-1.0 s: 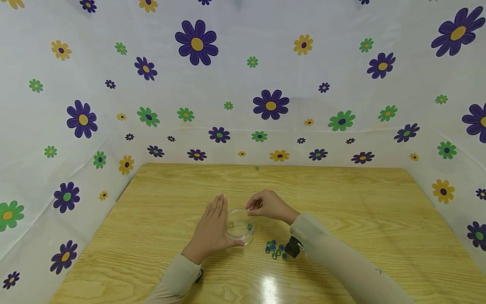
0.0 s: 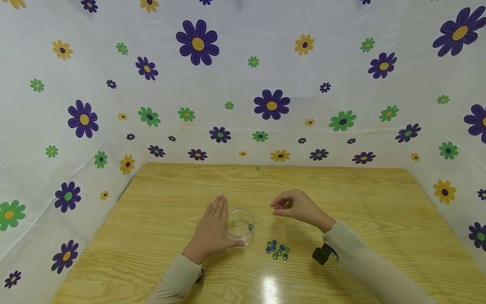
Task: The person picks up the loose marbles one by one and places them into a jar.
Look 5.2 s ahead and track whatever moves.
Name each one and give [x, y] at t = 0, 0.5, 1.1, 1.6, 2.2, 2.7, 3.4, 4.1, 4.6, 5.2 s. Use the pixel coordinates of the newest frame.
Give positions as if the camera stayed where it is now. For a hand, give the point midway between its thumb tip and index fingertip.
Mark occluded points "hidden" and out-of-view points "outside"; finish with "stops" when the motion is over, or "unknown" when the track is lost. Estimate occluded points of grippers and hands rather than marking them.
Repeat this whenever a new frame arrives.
green glass marble: [287, 249] [287, 249] [287, 249] [287, 249] [287, 249] [287, 248] [287, 248] [287, 248] [291, 244] [293, 231]
right hand: [263, 207] [274, 214] [279, 230] [279, 238] [278, 241] [278, 243] [277, 244] [278, 245] [282, 240] [282, 228]

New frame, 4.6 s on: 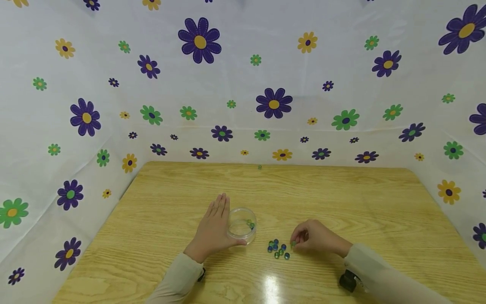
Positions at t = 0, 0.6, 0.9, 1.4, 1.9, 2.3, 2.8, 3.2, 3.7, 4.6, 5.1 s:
green glass marble: [293, 243] [295, 231] [292, 223] [282, 213] [271, 205] [259, 202] [246, 204] [244, 205] [244, 207] [238, 220] [238, 220]
right hand: [283, 240] [284, 227] [281, 221] [271, 211] [261, 204] [250, 200] [238, 203] [237, 204] [236, 206] [236, 205] [239, 203]

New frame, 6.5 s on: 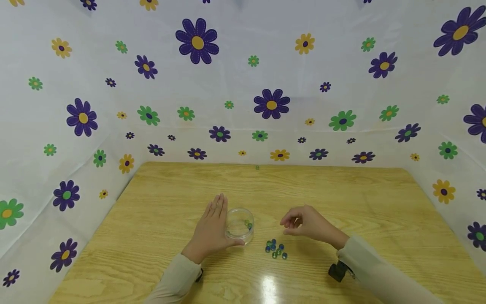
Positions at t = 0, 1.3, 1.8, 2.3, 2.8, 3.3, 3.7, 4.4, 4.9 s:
right hand: [273, 224] [274, 251] [273, 252] [275, 249] stops

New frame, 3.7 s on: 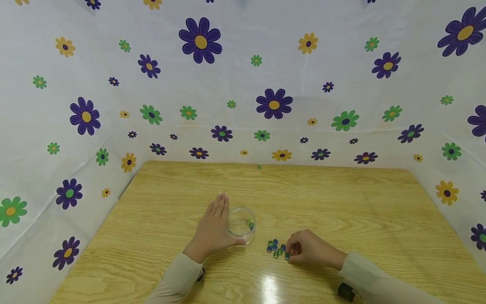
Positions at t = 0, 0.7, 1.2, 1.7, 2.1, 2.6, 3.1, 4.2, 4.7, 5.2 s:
blue-green glass marble: [287, 256] [289, 255] [290, 255] [289, 254] [293, 250] [293, 236] [285, 222] [253, 209] [248, 209] [244, 209]
right hand: [277, 252] [279, 251] [279, 251] [278, 251] [282, 247] [282, 233] [273, 219] [244, 208] [238, 208] [235, 207]

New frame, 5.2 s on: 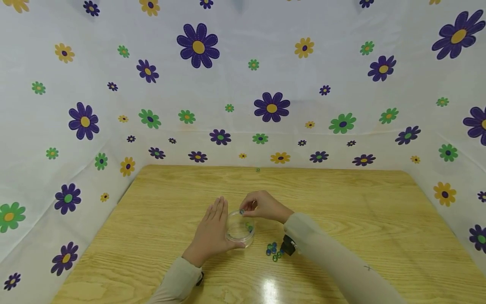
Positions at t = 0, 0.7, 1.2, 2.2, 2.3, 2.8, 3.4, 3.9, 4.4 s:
blue-green glass marble: [241, 212] [238, 224] stops
right hand: [234, 210] [236, 209] [251, 208] [276, 236] [275, 237] [273, 243] stops

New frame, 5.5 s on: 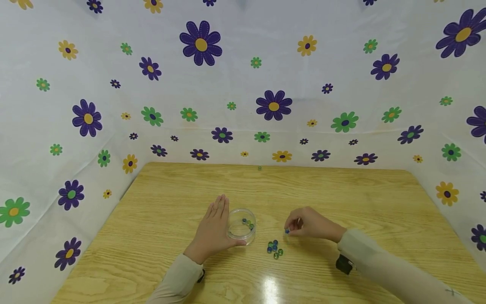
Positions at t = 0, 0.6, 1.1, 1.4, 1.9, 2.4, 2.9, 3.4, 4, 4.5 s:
dark blue glass marble: [287, 231] [279, 209] [270, 198] [262, 198] [250, 201] [242, 205] [238, 206] [237, 208] [233, 226] [233, 226]
right hand: [277, 228] [268, 207] [260, 197] [253, 196] [241, 200] [234, 203] [231, 204] [230, 206] [234, 203] [244, 201]

